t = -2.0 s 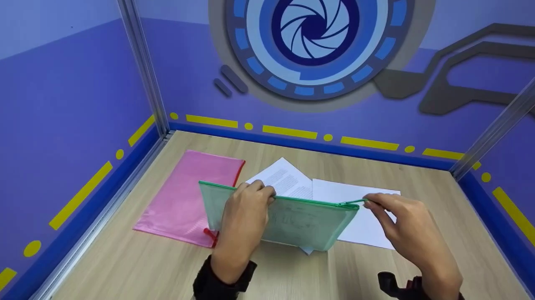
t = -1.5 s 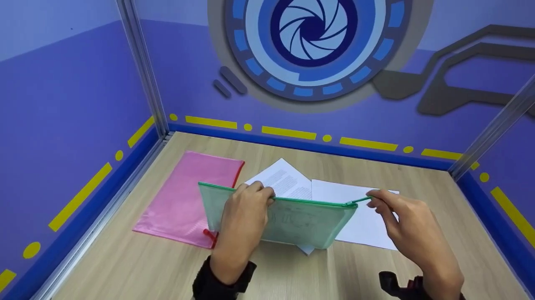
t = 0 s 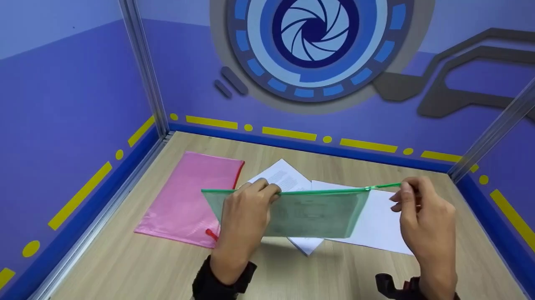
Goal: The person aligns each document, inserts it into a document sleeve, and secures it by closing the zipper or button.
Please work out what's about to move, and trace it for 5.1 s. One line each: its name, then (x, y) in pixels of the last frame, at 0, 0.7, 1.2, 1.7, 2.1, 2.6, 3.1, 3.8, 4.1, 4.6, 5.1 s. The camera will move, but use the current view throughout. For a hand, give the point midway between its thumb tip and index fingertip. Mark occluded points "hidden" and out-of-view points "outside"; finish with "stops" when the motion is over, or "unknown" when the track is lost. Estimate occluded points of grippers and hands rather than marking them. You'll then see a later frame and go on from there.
green mesh zipper document sleeve: (288, 214) (336, 160) (336, 161) (336, 160) (343, 158) (338, 160) (372, 161) (368, 204) stops
left hand: (282, 198) (266, 175) (271, 174) (272, 174) (283, 178) (284, 183) (330, 179) (339, 206) stops
right hand: (404, 188) (396, 174) (388, 187) (389, 185) (394, 183) (394, 182) (413, 172) (402, 213) (402, 214) (394, 206) (394, 200)

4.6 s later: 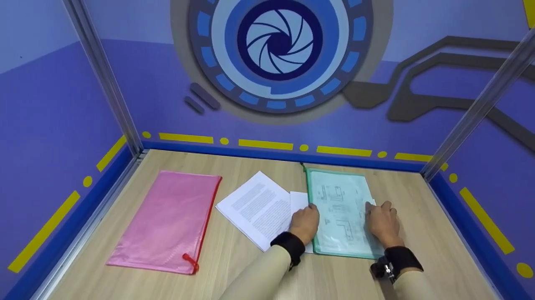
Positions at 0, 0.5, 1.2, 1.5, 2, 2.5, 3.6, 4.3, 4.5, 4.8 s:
left hand: (313, 211) (314, 215) (255, 202) (246, 206) (229, 212) (220, 219) (261, 238) (260, 238) (260, 237) (239, 216)

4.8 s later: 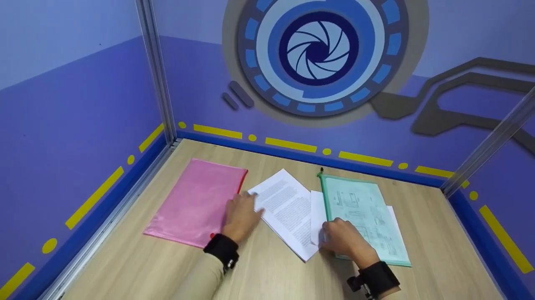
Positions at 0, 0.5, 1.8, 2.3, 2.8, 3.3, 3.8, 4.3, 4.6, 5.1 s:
pink mesh zipper document sleeve: (198, 203) (198, 204) (288, 176) (326, 228) (342, 215) (343, 228) (348, 229) (334, 220) (345, 228) (346, 231)
left hand: (264, 206) (230, 206) (288, 186) (306, 218) (267, 199) (289, 205) (301, 218) (303, 224) (302, 222) (306, 214)
right hand: (326, 241) (325, 241) (322, 200) (342, 216) (360, 213) (361, 218) (303, 218) (304, 221) (308, 220) (315, 216)

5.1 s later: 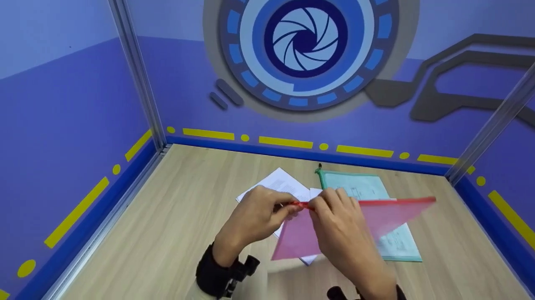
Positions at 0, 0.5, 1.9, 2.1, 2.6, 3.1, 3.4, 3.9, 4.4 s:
pink mesh zipper document sleeve: (348, 227) (357, 235) (348, 231) (348, 232) (345, 230) stops
left hand: (302, 212) (298, 214) (290, 214) (289, 213) (287, 213) (286, 212) stops

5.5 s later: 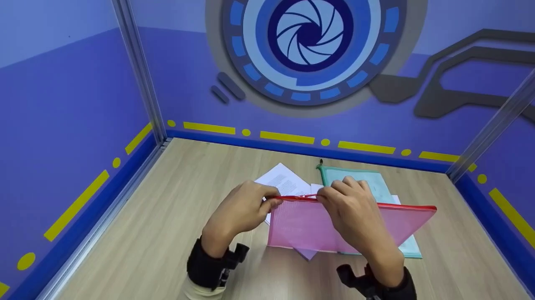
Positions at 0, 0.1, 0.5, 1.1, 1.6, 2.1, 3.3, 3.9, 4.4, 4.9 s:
pink mesh zipper document sleeve: (344, 226) (344, 226) (341, 229) (339, 228) (339, 227) (336, 226) (328, 222) (324, 219) (322, 219) (318, 217)
left hand: (282, 207) (283, 206) (281, 203) (278, 202) (277, 202) (274, 202) (266, 196) (261, 194) (259, 192) (256, 187)
right hand: (320, 202) (321, 201) (322, 200) (325, 199) (326, 199) (329, 198) (337, 197) (340, 196) stops

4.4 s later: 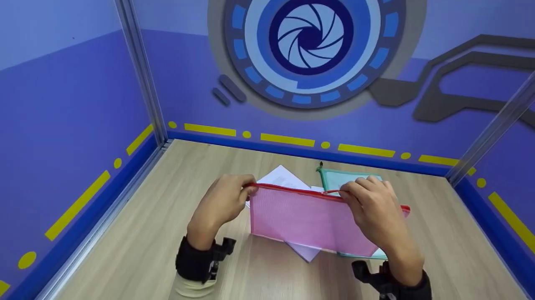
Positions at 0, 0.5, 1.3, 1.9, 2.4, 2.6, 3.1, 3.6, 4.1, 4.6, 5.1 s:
pink mesh zipper document sleeve: (321, 221) (317, 218) (313, 219) (313, 220) (312, 221) (312, 223) (306, 223) (302, 222) (300, 220) stops
left hand: (259, 193) (256, 188) (251, 187) (259, 185) (298, 195) (297, 197) (291, 197) (287, 199) (285, 198) stops
right hand: (341, 197) (342, 197) (342, 198) (338, 202) (334, 204) (332, 205) (334, 204) (333, 204) (336, 203) stops

